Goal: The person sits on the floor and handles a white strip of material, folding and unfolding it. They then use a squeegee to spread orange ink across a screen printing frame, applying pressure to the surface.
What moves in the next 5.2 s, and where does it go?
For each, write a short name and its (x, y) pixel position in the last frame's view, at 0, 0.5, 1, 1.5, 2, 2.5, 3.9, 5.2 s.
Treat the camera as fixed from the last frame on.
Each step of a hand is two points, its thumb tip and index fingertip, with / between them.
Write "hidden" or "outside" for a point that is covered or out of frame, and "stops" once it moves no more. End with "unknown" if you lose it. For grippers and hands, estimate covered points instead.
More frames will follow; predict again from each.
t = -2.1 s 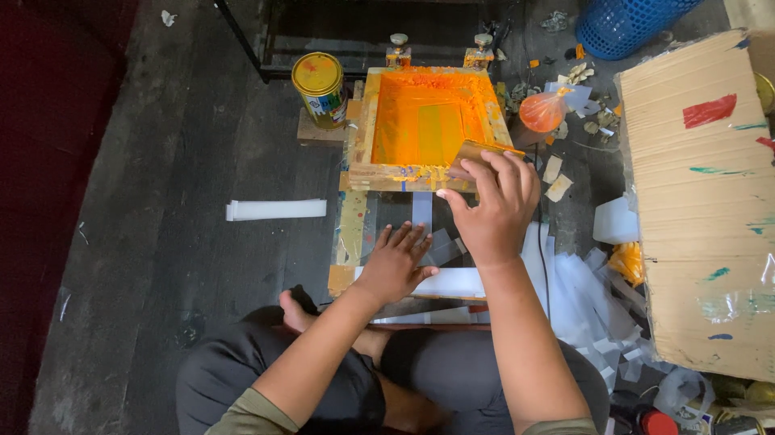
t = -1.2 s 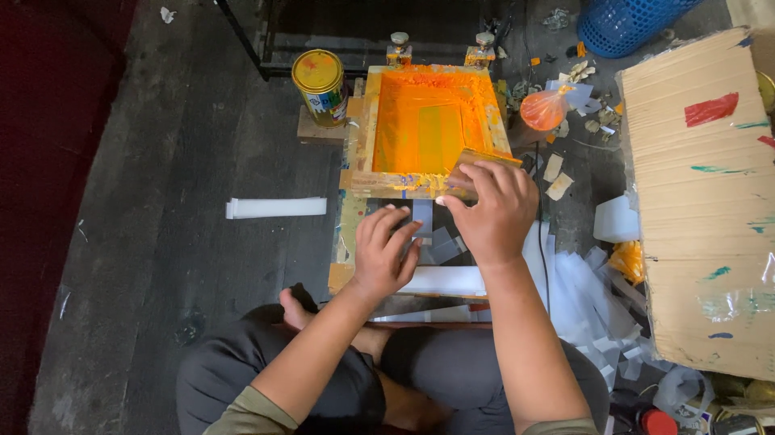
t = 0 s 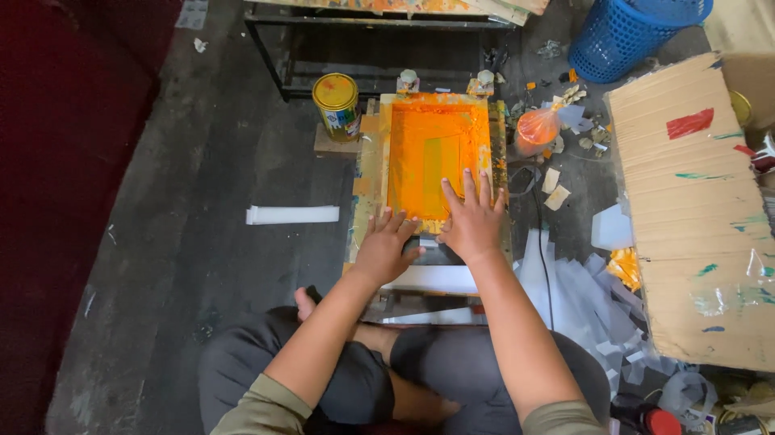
small wooden squeegee: (470, 217) (468, 224) (468, 217) (447, 178) (439, 203) (443, 181) (439, 183) (440, 192)
left hand: (422, 251)/(416, 222) (427, 259)/(413, 221) (418, 246)/(408, 221) (409, 234)/(393, 202) (406, 248)/(386, 215) (403, 237)/(386, 210) stops
right hand: (444, 234)/(444, 182) (438, 237)/(454, 192) (458, 232)/(450, 209) (453, 186)/(434, 171) (444, 214)/(425, 194) (445, 190)/(430, 176) (447, 191)/(428, 174) (439, 204)/(424, 181)

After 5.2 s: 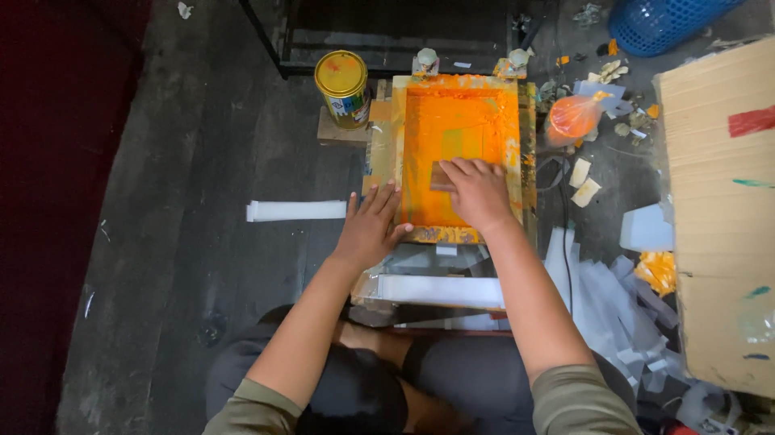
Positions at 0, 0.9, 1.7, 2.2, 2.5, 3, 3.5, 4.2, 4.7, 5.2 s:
small wooden squeegee: (458, 178) (467, 174) (464, 200) (460, 182) (456, 188) (457, 189) (458, 184) (464, 174) (460, 189) (465, 188)
left hand: (411, 225)/(398, 191) (414, 224)/(401, 201) (409, 226)/(398, 209) (415, 223)/(404, 196) stops
right hand: (456, 191)/(441, 165) (464, 188)/(450, 162) (457, 212)/(448, 201) (457, 196)/(443, 169) (453, 203)/(441, 179) (455, 201)/(448, 190) (453, 200)/(443, 174) (464, 188)/(451, 165) (456, 206)/(444, 177) (460, 198)/(449, 189)

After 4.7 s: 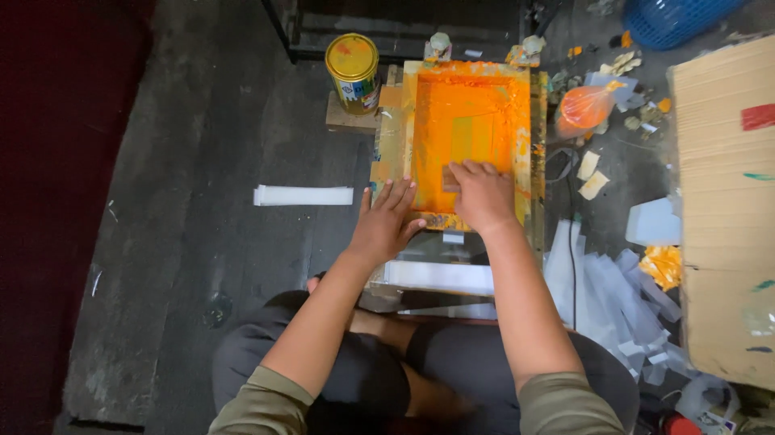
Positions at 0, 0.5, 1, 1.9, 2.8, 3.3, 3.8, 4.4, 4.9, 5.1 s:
small wooden squeegee: (467, 179) (473, 178) (465, 157) (472, 152) (475, 185) (468, 170) (470, 191) (468, 172) (469, 198) (468, 184)
left hand: (424, 223)/(413, 185) (422, 225)/(411, 189) (426, 212)/(413, 177) (413, 207)/(410, 188) (416, 221)/(410, 199) (420, 212)/(413, 187) (414, 220)/(406, 197) (416, 208)/(410, 184) (411, 222)/(404, 198) (410, 222)/(403, 197)
right hand: (463, 195)/(451, 167) (468, 187)/(457, 178) (461, 174)/(452, 145) (469, 167)/(459, 139) (472, 197)/(455, 178) (466, 188)/(449, 157) (470, 198)/(462, 197) (459, 181)/(448, 161) (462, 209)/(448, 191) (465, 195)/(449, 174)

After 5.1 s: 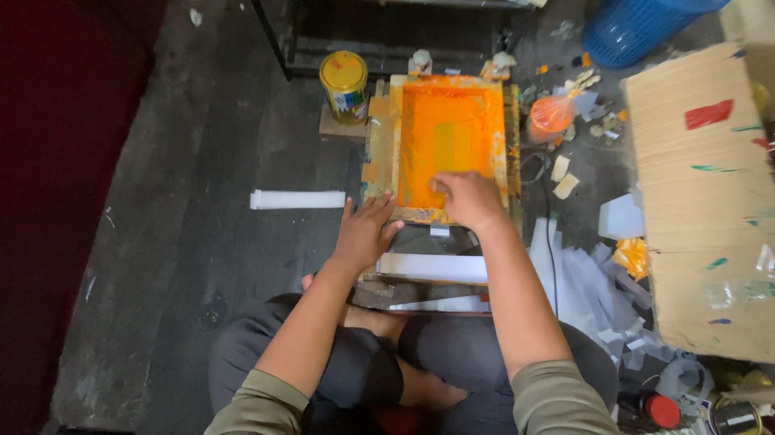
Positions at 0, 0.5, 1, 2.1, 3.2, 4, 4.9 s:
wooden screen printing frame with orange ink: (448, 149) (448, 149) (448, 149) (448, 149) (448, 149) (460, 131) (463, 142)
small wooden squeegee: (455, 186) (458, 169) (456, 200) (462, 202) (497, 195) (516, 168) (514, 189)
translucent white strip: hidden hidden hidden hidden hidden (445, 212) (432, 245)
left hand: (401, 223)/(394, 199) (409, 212)/(400, 184) (403, 226)/(397, 201) (404, 225)/(397, 200) (397, 234)/(394, 214) (425, 238)/(430, 217) (386, 249)/(390, 239)
right hand: (452, 196)/(437, 178) (450, 187)/(439, 156) (449, 211)/(436, 195) (455, 211)/(444, 200) (469, 221)/(469, 181) (471, 191)/(488, 166) (469, 205)/(481, 172)

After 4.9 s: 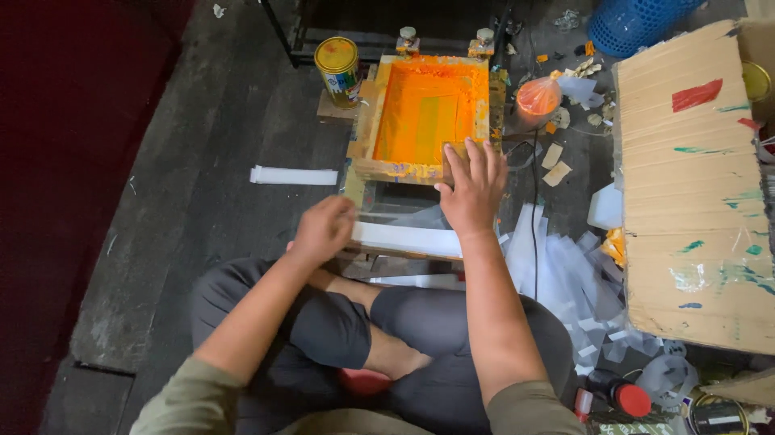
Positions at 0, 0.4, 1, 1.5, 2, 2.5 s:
small wooden squeegee: (467, 162) (455, 172) (449, 162) stops
translucent white strip: (394, 219) (376, 214) (408, 196) (417, 194) (397, 186) (389, 179)
left hand: (350, 221)/(354, 211) (337, 198)/(346, 198) (363, 203)/(369, 198) (373, 216)/(375, 213) (361, 198)/(362, 198) (344, 183)/(346, 185)
right hand: (438, 184)/(446, 149) (439, 196)/(435, 164) (358, 216)/(368, 220) (386, 197)/(385, 204) (431, 172)/(429, 191) (441, 177)/(433, 185)

